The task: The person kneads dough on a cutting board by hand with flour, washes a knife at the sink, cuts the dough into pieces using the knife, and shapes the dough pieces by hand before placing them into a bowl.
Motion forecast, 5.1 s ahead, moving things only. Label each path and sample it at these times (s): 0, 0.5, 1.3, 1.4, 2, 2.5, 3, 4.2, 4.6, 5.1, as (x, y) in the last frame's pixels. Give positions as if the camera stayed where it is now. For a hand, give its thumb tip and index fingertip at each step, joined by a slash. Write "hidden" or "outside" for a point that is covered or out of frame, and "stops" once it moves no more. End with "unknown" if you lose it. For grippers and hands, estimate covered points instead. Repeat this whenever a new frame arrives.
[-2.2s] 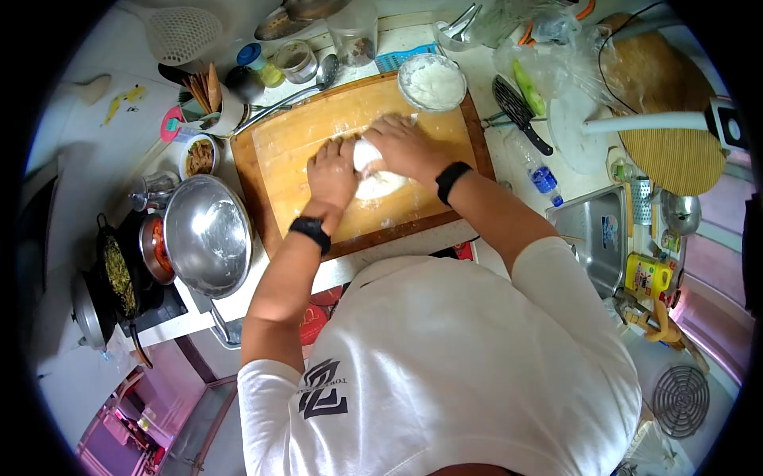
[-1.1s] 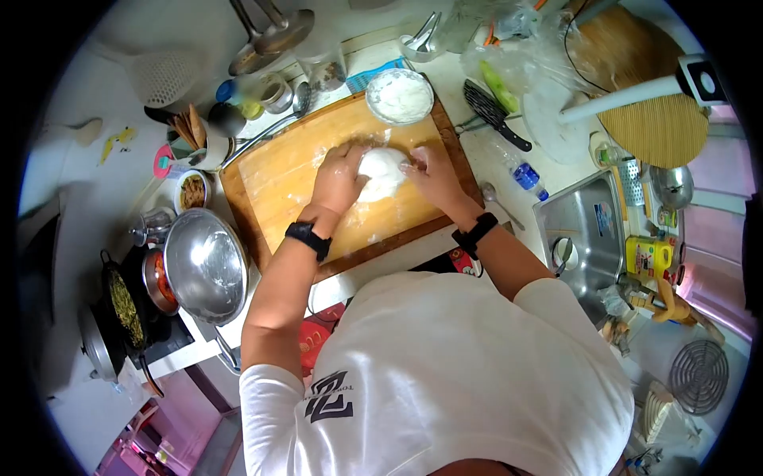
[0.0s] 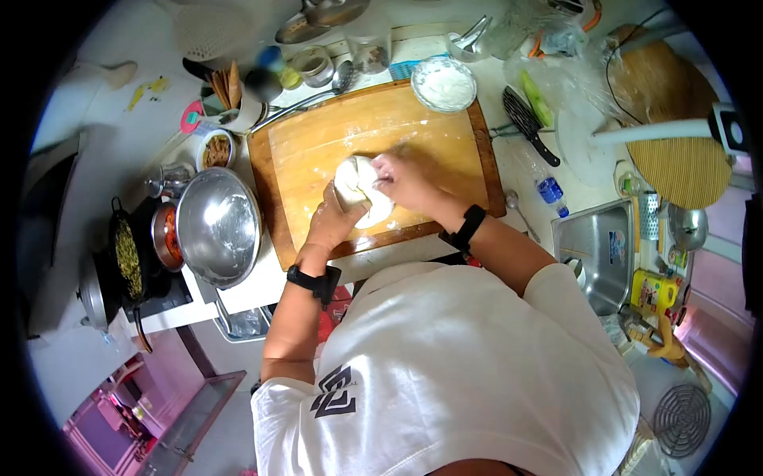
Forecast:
white dough lump: (361, 189) (356, 182) (379, 181) (377, 170) (387, 194) (391, 208) (393, 196) (395, 189) (398, 185) (402, 208)
left hand: (365, 199)/(332, 185) (350, 168)/(329, 158) (368, 188)/(363, 157) (366, 173)/(362, 144) (376, 212)/(375, 172) (383, 235)/(384, 201) (392, 214)/(382, 174) (389, 206)/(365, 172) (384, 189)/(385, 157) (395, 235)/(386, 183)
right hand: (373, 184)/(372, 166) (354, 156)/(356, 144) (389, 179)/(381, 157) (385, 167)/(380, 147) (396, 209)/(391, 175) (404, 227)/(399, 202) (403, 197)/(408, 176) (401, 190)/(402, 152) (403, 189)/(404, 161) (414, 224)/(400, 182)

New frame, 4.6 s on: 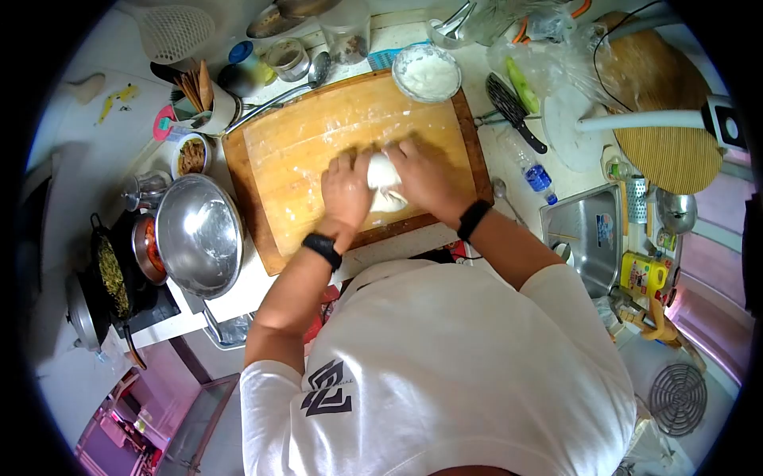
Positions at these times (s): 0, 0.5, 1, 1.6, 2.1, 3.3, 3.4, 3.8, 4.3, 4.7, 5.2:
white dough lump: (383, 181) (389, 206) (374, 165) (372, 182) (322, 175) (340, 196) (342, 197) (360, 197) stops
left hand: (368, 186)/(368, 152) (383, 234)/(370, 180) (361, 173)/(356, 136) (364, 197)/(359, 159) (333, 215)/(317, 172) (355, 211)/(308, 189) (353, 215)/(310, 189) (358, 225)/(347, 182) (351, 225)/(348, 182) (343, 210)/(363, 183) unknown
right hand: (388, 185)/(388, 156) (402, 222)/(386, 179) (380, 169)/(374, 136) (378, 192)/(363, 156) (365, 194)/(340, 172) (416, 74)/(410, 64) (415, 78)/(412, 69) (345, 131)/(347, 118) (383, 146)/(382, 129) (389, 165)/(391, 159) (536, 129)/(537, 129)

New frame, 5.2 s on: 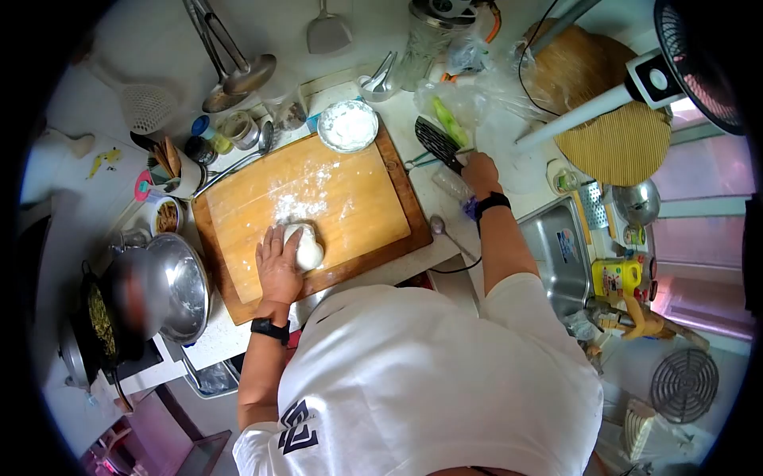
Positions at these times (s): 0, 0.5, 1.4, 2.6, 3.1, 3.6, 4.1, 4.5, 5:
black patterned cleaver: (444, 145) (444, 142) (400, 194) (534, 298) (563, 333) (548, 292) (564, 285) (580, 293) (584, 305)
right hand: (467, 161)/(469, 160) (457, 167)/(463, 162) (449, 261)/(422, 265) (517, 336)/(514, 338) (556, 355)/(551, 356) (538, 314)/(550, 313) (594, 332)/(595, 334) (598, 329)/(600, 328) (593, 328)/(592, 329)

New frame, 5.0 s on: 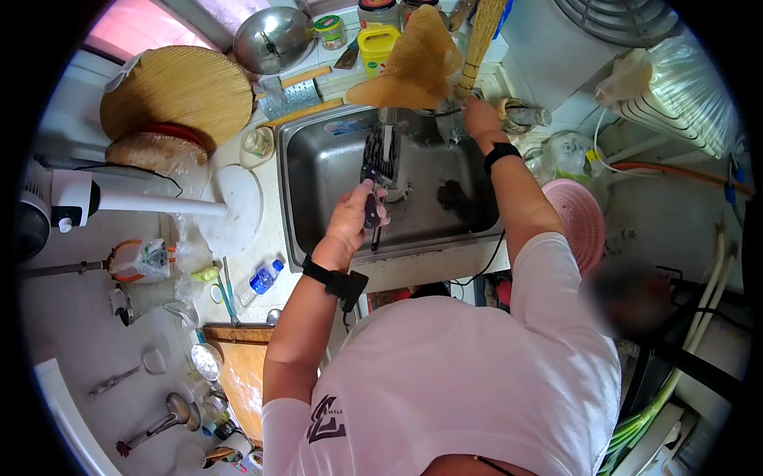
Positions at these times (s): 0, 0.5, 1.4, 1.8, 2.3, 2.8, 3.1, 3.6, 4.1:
black patterned cleaver: (378, 164) (392, 172) (355, 176) (353, 163) (307, 209) (269, 250) (255, 418) (263, 427) (264, 429)
left hand: (369, 178)/(382, 192) (381, 210)/(367, 201) (355, 229)/(340, 224) (364, 245)/(343, 229) (304, 352)/(296, 349) (298, 424)/(293, 425) (283, 435)/(270, 436) (282, 429)/(269, 428) (281, 425)/(270, 424)
right hand: (464, 106)/(467, 106) (462, 105)/(465, 106) (370, 208)/(372, 216) (368, 202)/(377, 195) (409, 183)/(422, 175) (303, 265)/(307, 249) (267, 411)/(254, 404) (264, 417)/(254, 414) (261, 418)/(256, 415)

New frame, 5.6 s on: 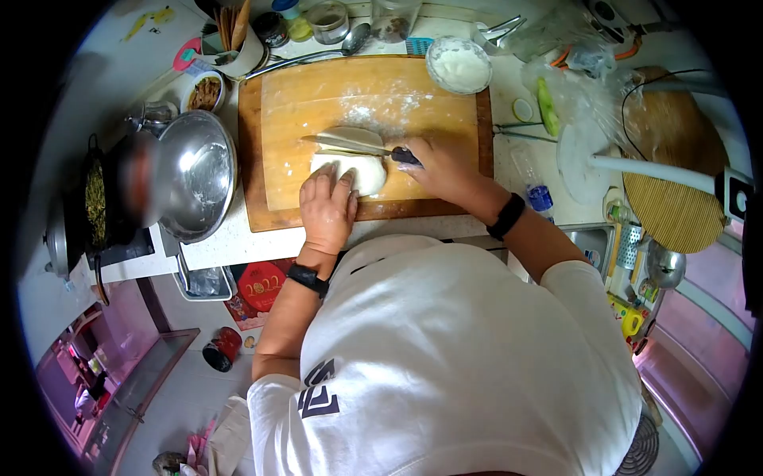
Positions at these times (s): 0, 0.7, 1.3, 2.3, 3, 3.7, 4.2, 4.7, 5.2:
white dough lump: (353, 174) (352, 176) (353, 180) (350, 180) (353, 195) (350, 193) (350, 192) (357, 191) (336, 205)
black patterned cleaver: (361, 146) (338, 170) (333, 167) (357, 156) (339, 187) (337, 183) (367, 180) (482, 143) (473, 137)
left hand: (352, 192)/(350, 173) (352, 198)/(349, 184) (350, 199)/(348, 184) (349, 202)/(348, 188) (352, 205)/(346, 199) (350, 207)/(345, 196) (351, 206)/(341, 195) (356, 203)/(349, 182) (340, 216)/(335, 199)
right hand: (399, 167)/(406, 153) (384, 176)/(383, 170) (374, 175)/(375, 166) (402, 174)/(403, 155) (382, 192)/(385, 183) (377, 183)/(379, 178) (416, 186)/(415, 176) (492, 182)/(505, 170) (483, 152)/(492, 146)

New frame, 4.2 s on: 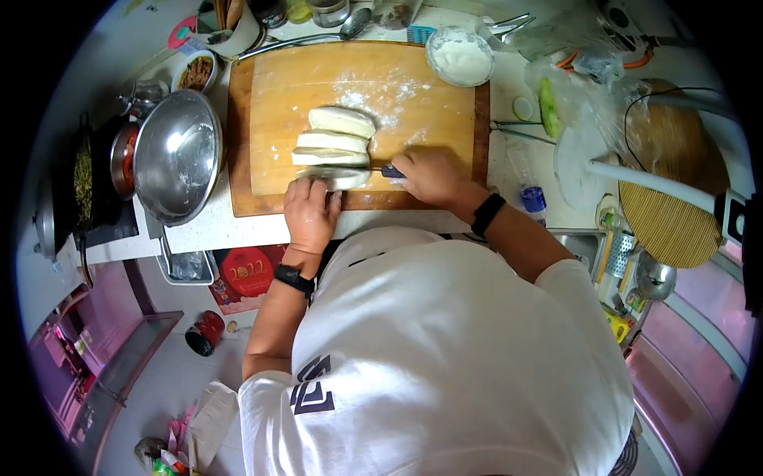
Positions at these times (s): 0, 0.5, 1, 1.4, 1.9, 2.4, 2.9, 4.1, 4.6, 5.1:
white dough lump: (337, 180) (345, 179) (321, 193) (263, 190) (280, 190) (277, 185) (272, 162) (322, 91) stops
black patterned cleaver: (355, 169) (479, 138) (470, 131) stops
cut dough piece: (342, 120) (342, 120) (342, 120) (342, 120) (342, 120) (342, 120) (342, 120) (399, 108) (403, 102) (424, 88)
left hand: (337, 195)/(327, 183) (343, 192)/(336, 170) (325, 204)/(321, 187) (263, 195)/(263, 181) (277, 197)/(276, 184) (272, 195)/(273, 183) (268, 169)/(263, 161) (352, 129)/(353, 92) (334, 158)/(339, 139) (326, 176)/(331, 158)
right hand: (405, 178)/(406, 167) (486, 179)/(500, 168) (479, 148)/(488, 142) (455, 65)/(459, 51) (374, 82)/(376, 75) (343, 114)/(344, 109) (526, 180)/(533, 182) (405, 119)/(411, 102) (417, 113)/(415, 97) (350, 138)/(356, 126)

